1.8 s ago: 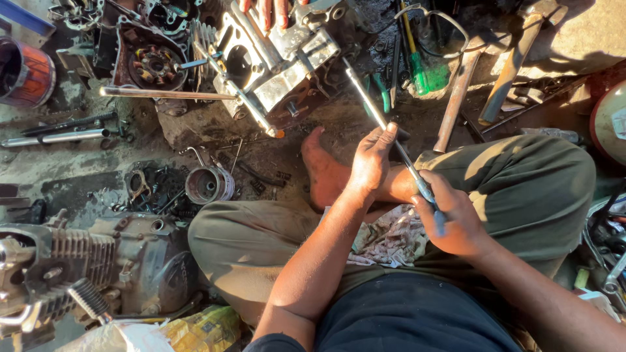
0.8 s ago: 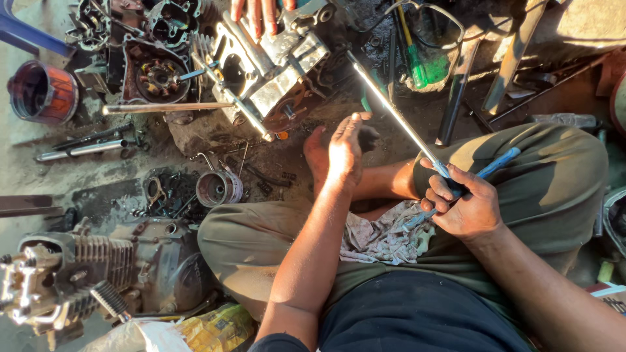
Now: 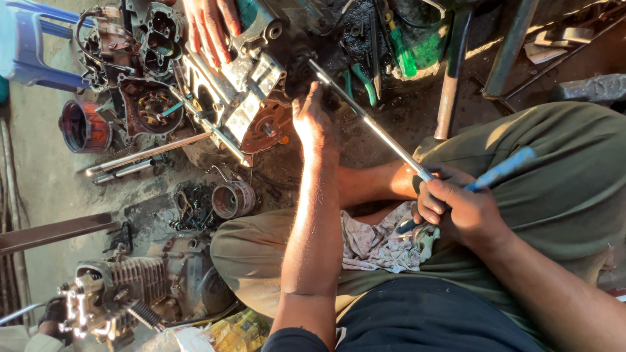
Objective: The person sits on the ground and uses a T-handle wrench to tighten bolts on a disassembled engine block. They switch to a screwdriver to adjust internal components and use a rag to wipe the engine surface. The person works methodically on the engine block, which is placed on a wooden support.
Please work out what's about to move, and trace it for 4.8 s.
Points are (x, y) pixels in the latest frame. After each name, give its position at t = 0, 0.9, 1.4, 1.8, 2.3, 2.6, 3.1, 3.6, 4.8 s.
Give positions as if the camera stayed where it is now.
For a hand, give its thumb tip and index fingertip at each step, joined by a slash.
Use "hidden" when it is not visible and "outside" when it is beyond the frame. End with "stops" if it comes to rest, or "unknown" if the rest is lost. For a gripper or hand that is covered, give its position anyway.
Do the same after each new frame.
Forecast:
T-handle wrench with blue grip: (401, 154) (409, 151) (401, 155) (391, 158) (414, 144) (416, 145) (401, 153) (419, 140) (413, 143)
left hand: (317, 99)/(315, 83) (338, 134)/(345, 124) (336, 151)/(338, 143) (300, 138)/(308, 138) (282, 120)/(296, 129) (272, 126)/(288, 131) (283, 121)/(289, 129) (275, 127)/(289, 129) (228, 144)/(229, 146)
right hand: (437, 184)/(425, 186) (444, 174)/(422, 169) (426, 187)/(417, 183) (410, 200)/(410, 173) (444, 170)/(431, 162) (449, 169)/(423, 160) (419, 190)/(416, 168) (454, 162)/(427, 157) (445, 177)/(433, 168)

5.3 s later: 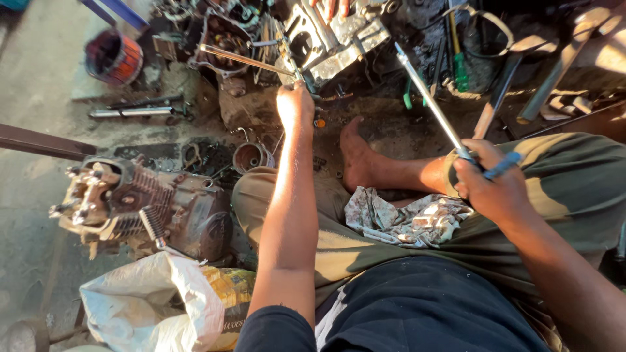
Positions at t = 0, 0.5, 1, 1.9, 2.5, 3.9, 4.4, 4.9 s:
T-handle wrench with blue grip: (450, 132) (412, 148) (408, 108) (422, 143) (441, 108) (433, 117) (419, 120) (419, 122)
left hand: (298, 81)/(297, 89) (319, 145)/(303, 141) (324, 126)/(297, 117) unknown
right hand: (458, 164)/(457, 150) (426, 177)/(427, 159) (435, 145)/(431, 125) (439, 183)/(434, 153) (453, 138)/(455, 123) (448, 145)/(447, 127) (434, 143)/(433, 150) (435, 142)/(432, 132)

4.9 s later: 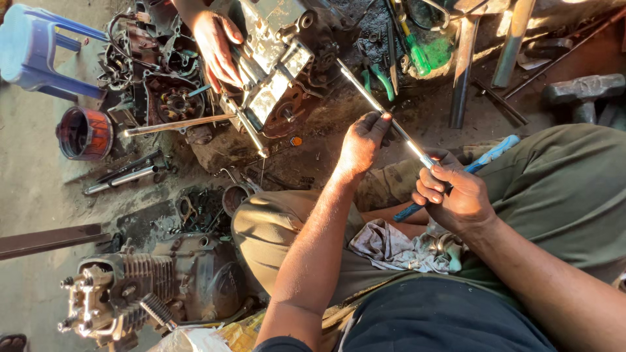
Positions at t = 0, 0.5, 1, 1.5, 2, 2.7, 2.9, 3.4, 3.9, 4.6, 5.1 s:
T-handle wrench with blue grip: (411, 144) (410, 146) (401, 147) (400, 144) (400, 152) (382, 165) (384, 160) (405, 146) (506, 108) (513, 106) (515, 113)
left hand: (388, 115)/(392, 124) (381, 118)/(387, 123) (378, 118)/(385, 124) (381, 119)/(384, 125) (372, 120)/(381, 120) (361, 121)/(365, 132) (365, 124)/(369, 134) (395, 122)/(395, 132) (441, 69)/(423, 62) (430, 28)/(415, 32) (416, 39)/(408, 38)
right hand: (436, 167)/(429, 157) (435, 167)/(430, 165) (414, 182)/(414, 157) (417, 192)/(414, 150) (418, 195)/(426, 164) (412, 207)/(422, 183) (410, 221)/(411, 186) (408, 194)/(427, 177) (492, 140)/(493, 141) (497, 145)/(497, 146) (491, 147)/(491, 150)

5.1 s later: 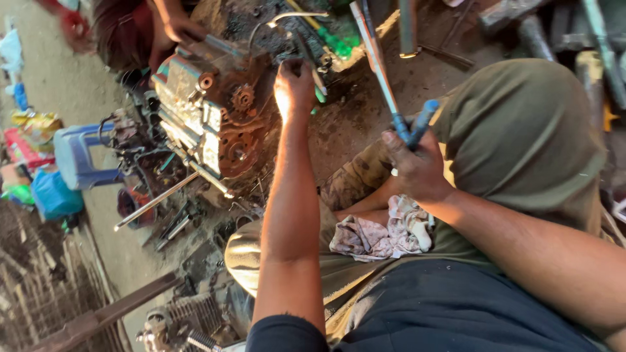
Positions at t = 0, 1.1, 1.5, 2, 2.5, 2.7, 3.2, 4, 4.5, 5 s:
T-handle wrench with blue grip: (389, 98) (384, 108) (374, 108) (362, 117) (364, 117) (360, 121) (343, 135) (332, 155) (325, 155) (322, 149)
thin metal screwdriver: (307, 57) (295, 78) (259, 176) (255, 173) (240, 171) (240, 170) (241, 159) (241, 166) (249, 161) (240, 165)
left hand: (306, 62)/(301, 63) (319, 107)/(305, 110) (286, 208)/(276, 211) (260, 204)/(255, 210) (241, 194)/(241, 202) (242, 187)/(241, 195) (246, 179)/(244, 187) (247, 187)/(245, 196) (256, 185)/(250, 185) (243, 189)/(238, 186)
right hand: (385, 136)/(390, 137) (381, 141)/(391, 139) (376, 139)/(388, 139) (372, 145)/(381, 145) (375, 147)/(386, 145) (372, 151)/(380, 152) (362, 164)/(367, 161) (354, 182)/(354, 175) (356, 179)/(351, 174) (355, 169)/(348, 165)

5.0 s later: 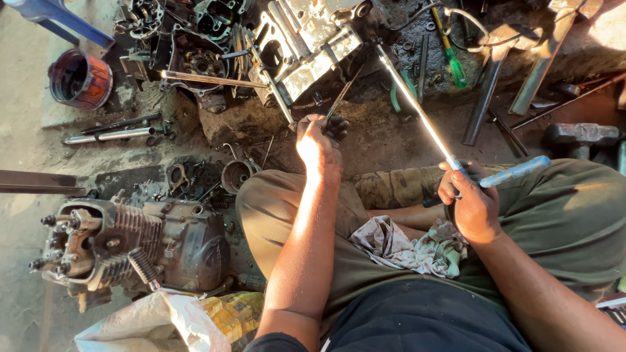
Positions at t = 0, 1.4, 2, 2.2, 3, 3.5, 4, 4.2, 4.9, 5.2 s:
T-handle wrench with blue grip: (438, 140) (439, 136) (433, 142) (436, 134) (434, 128) (424, 138) (428, 142) (424, 144) (415, 140) (413, 142)
thin metal screwdriver: (339, 98) (349, 96) (356, 105) (346, 104) (336, 90) (338, 90) (338, 87) (352, 77) (360, 93) (350, 90)
left hand: (321, 120)/(318, 114) (341, 127)/(338, 118) (349, 127)/(344, 113) (339, 132)/(336, 118) (322, 100)/(324, 98) (322, 105)/(324, 101) (328, 110)/(324, 103) (347, 111)/(341, 101) (366, 139)/(367, 128) (347, 128)/(344, 124)
right hand: (459, 175)/(446, 167) (468, 163)/(444, 164) (456, 174)/(440, 167) (460, 169)/(445, 165) (460, 166)/(445, 162) (442, 175)/(447, 176) (447, 173)/(437, 167) (440, 175)/(433, 171) (428, 174)/(425, 169) (426, 176)/(426, 169)

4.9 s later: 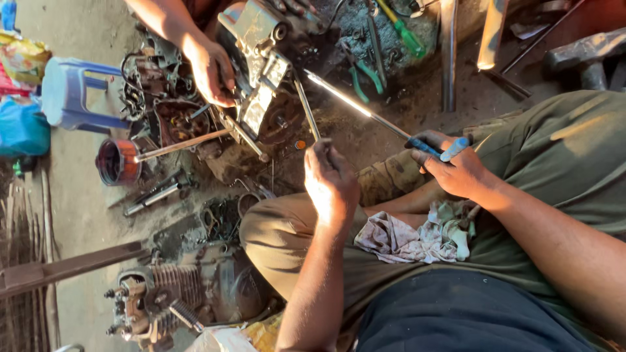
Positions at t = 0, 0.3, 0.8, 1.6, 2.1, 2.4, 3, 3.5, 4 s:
T-handle wrench with blue grip: (391, 125) (390, 127) (385, 131) (399, 141) (387, 142) stops
thin metal screwdriver: (307, 110) (298, 111) (286, 108) (326, 178) (333, 162) (323, 163) (304, 116) (300, 105) (310, 100)
left hand: (329, 150)/(326, 140) (308, 145)/(305, 142) (293, 139)/(288, 132) (316, 156)/(308, 154) (303, 198)/(307, 183) (297, 214)/(297, 195) (307, 164)/(299, 151) (309, 147)/(310, 143) (327, 138)/(308, 135)
right hand: (415, 156)/(412, 150) (414, 157)/(413, 149) (413, 163)/(407, 145) (429, 185)/(412, 157) (419, 174)/(400, 144) (414, 174)/(401, 155) (422, 175)/(409, 158) (423, 184)/(402, 148) (410, 201)/(402, 161)

